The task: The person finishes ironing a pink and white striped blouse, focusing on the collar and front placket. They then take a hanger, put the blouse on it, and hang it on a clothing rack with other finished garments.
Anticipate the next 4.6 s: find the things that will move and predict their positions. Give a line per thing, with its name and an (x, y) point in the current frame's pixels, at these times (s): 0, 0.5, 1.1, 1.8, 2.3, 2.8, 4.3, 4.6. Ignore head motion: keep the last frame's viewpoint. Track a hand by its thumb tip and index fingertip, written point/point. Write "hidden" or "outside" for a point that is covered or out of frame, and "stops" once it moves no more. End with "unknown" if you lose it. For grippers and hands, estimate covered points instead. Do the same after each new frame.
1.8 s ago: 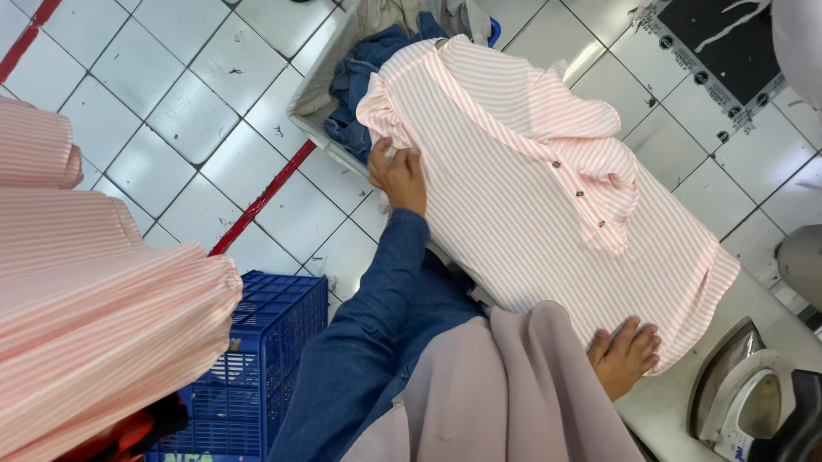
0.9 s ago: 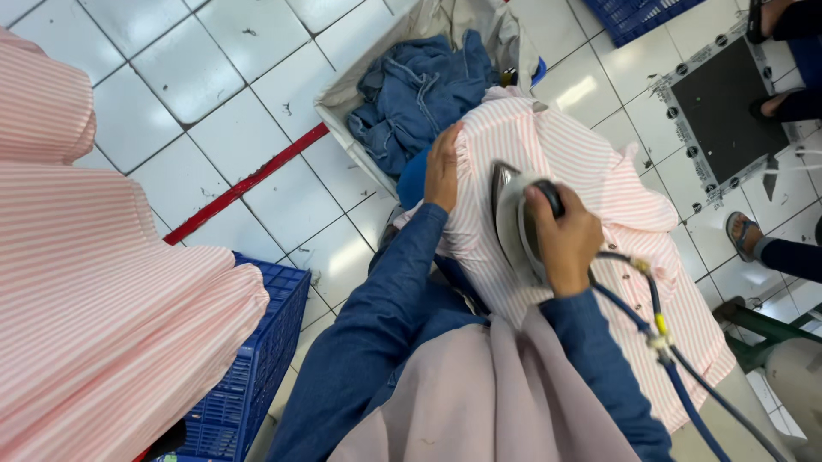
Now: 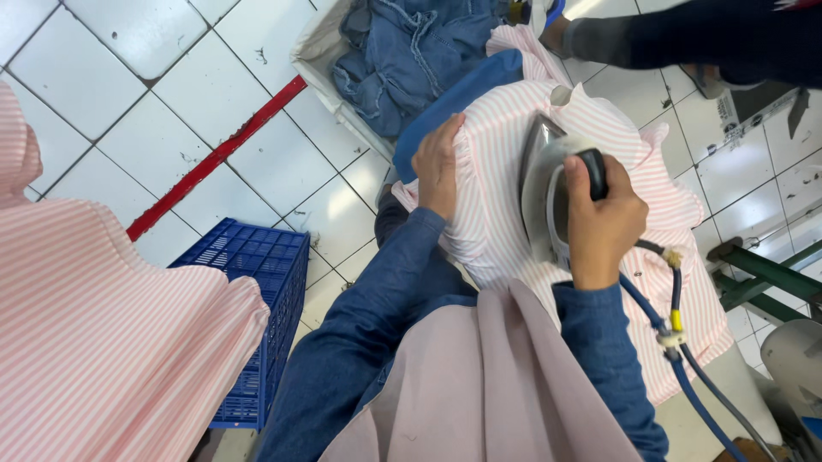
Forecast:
pink and white striped blouse: (623, 160) (654, 183) (650, 202) (668, 228) (633, 230) hidden (596, 238) (565, 236)
steam iron with black handle: (565, 193) (577, 175) (586, 249) (606, 277) (606, 246) (592, 322) (676, 371) (702, 416)
left hand: (449, 152)/(462, 121) (588, 94)/(591, 100) (592, 144)/(640, 166) (611, 187)/(644, 190) (606, 180)/(644, 198) unknown
right hand: (568, 170)/(596, 167) (582, 165)/(593, 170) (602, 249)/(613, 254) (628, 273)/(627, 287) (578, 242)/(599, 244) (585, 321)/(598, 320) (743, 368)/(728, 362) (775, 418)/(772, 427)

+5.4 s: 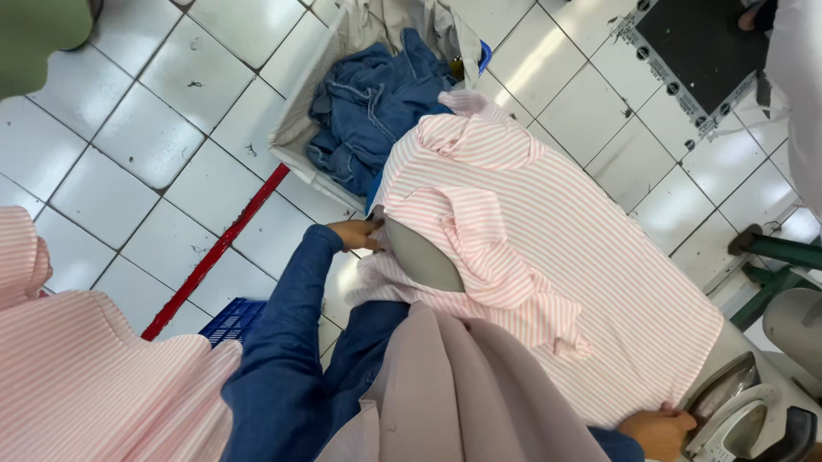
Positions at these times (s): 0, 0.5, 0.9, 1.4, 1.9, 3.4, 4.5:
pink and white striped blouse: (539, 250) (574, 298) (565, 288) (538, 271) (507, 232) (473, 218) (535, 267)
steam iron with black handle: (748, 421) (752, 432) (729, 419) (536, 198) (473, 149) (488, 154) (619, 261)
left hand: (378, 248)/(380, 221) (458, 175)/(461, 154) (507, 179)/(525, 164) (479, 125)/(487, 124) (389, 105)/(449, 113) (420, 206)/(381, 165) (512, 166)/(518, 166)
right hand: (678, 411)/(681, 421) (729, 397)/(782, 399) (753, 410)/(759, 412) (514, 195)/(532, 172) (438, 152)/(451, 126) (463, 162)/(469, 136) (617, 235)/(628, 234)

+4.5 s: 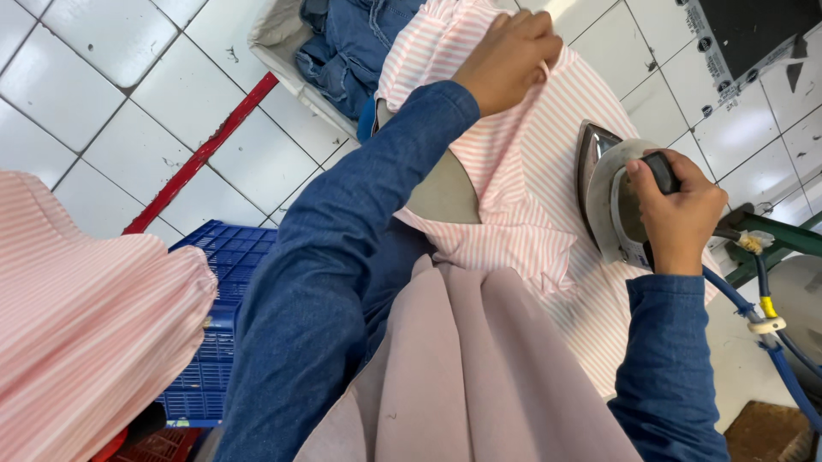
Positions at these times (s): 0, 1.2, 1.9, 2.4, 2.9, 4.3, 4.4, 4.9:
pink and white striped blouse: (539, 193) (514, 200) (514, 200) (514, 200) (514, 200) (523, 169) (525, 173) (535, 210)
steam iron with black handle: (629, 199) (460, 86) (529, 144) (548, 158) (535, 177) (572, 209) (586, 215) (616, 226)
left hand: (529, 73)/(537, 72) (430, 153)/(369, 117) (465, 202)/(447, 165) (467, 198)/(457, 161) (465, 222)/(449, 150) (409, 213)/(393, 205) (398, 216)/(392, 220) (551, 133)/(550, 107)
right hand: (636, 166)/(647, 167) (437, 94)/(451, 67) (511, 165)/(516, 137) (534, 187)/(536, 154) (516, 226)/(512, 189) (549, 251)/(549, 218) (562, 255)/(563, 223) (597, 230)/(610, 207)

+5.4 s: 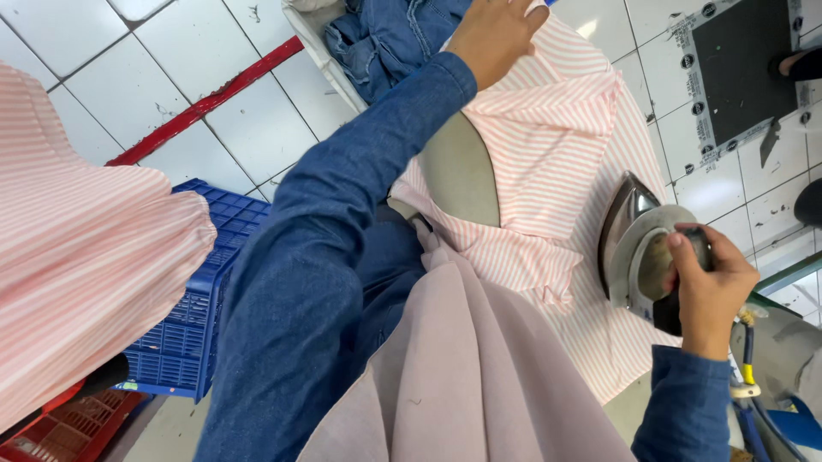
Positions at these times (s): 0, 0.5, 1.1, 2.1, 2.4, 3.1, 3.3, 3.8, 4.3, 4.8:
pink and white striped blouse: (559, 193) (575, 119) (559, 173) (581, 190) (589, 209) (558, 199) stops
steam iron with black handle: (652, 257) (526, 166) (663, 348) (698, 411) (698, 411) (589, 348) (537, 270) (510, 235) (575, 309) (586, 151)
left hand: (533, 75)/(560, 27) (503, 88)/(569, 24) (412, 106)/(418, 121) (450, 73)/(455, 35) (498, 209)/(512, 157) (461, 135)/(467, 88) (444, 130)/(452, 79) (428, 125)/(444, 78) (449, 121)/(441, 81) (556, 77)/(573, 31)
right hand: (672, 240)/(673, 236) (519, 165)/(534, 149) (720, 335)/(706, 335) (638, 362)/(656, 359) (630, 341)/(667, 335) (599, 342)/(606, 350) (525, 258)/(544, 244) (494, 232)/(500, 206) (568, 311)/(576, 287) (586, 143)/(603, 122)

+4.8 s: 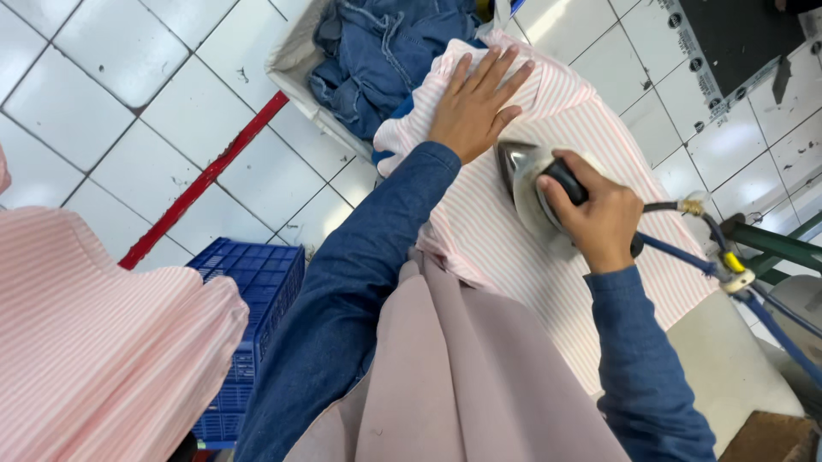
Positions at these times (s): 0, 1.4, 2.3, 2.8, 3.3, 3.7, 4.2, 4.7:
pink and white striped blouse: (533, 237) (536, 216) (544, 205) (547, 186) stops
steam iron with black handle: (552, 190) (710, 410) (745, 425) (695, 408) (686, 345) (673, 302) (594, 199) (618, 251)
left hand: (518, 110)/(524, 66) (414, 152)/(389, 160) (425, 151)/(421, 128) (633, 295)/(647, 286) (661, 270)/(695, 267) (678, 209)/(709, 194) (457, 75)/(462, 51) (449, 67)/(459, 51)
right hand: (553, 177)/(567, 153) (706, 396)/(729, 387) (588, 325)/(624, 316) (656, 386)/(671, 375) (676, 324)/(677, 322) (614, 282)/(637, 265) (520, 201)/(534, 175) (644, 231)/(657, 230)

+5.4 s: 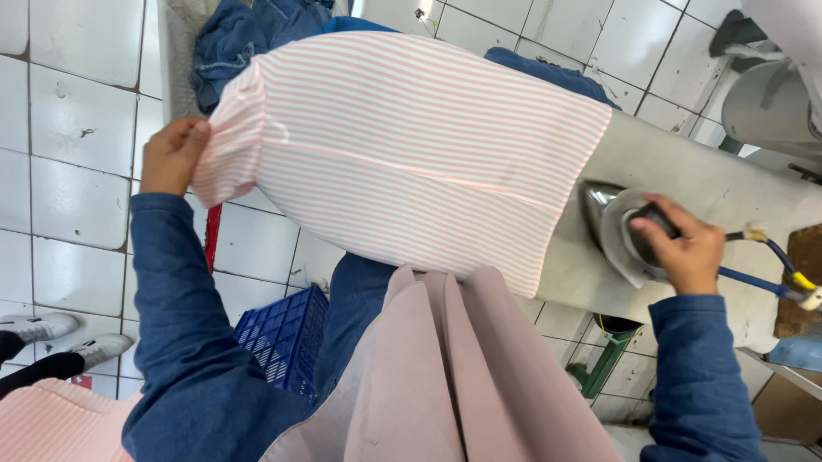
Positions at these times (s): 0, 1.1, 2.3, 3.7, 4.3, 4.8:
pink and white striped blouse: (405, 160) (435, 160) (452, 188) (301, 161) stops
steam iron with black handle: (636, 231) (691, 238) (706, 229) (280, 233) (316, 216) (271, 175)
left hand: (212, 129)/(216, 133) outside (257, 194)/(226, 179) (189, 155)/(217, 107) (200, 165)/(217, 120) (219, 176)/(223, 129)
right hand: (634, 234)/(647, 208) (652, 208)/(651, 214) (731, 191)/(755, 192) (259, 214)/(279, 181) (309, 218)/(317, 189) (253, 151)/(279, 124)

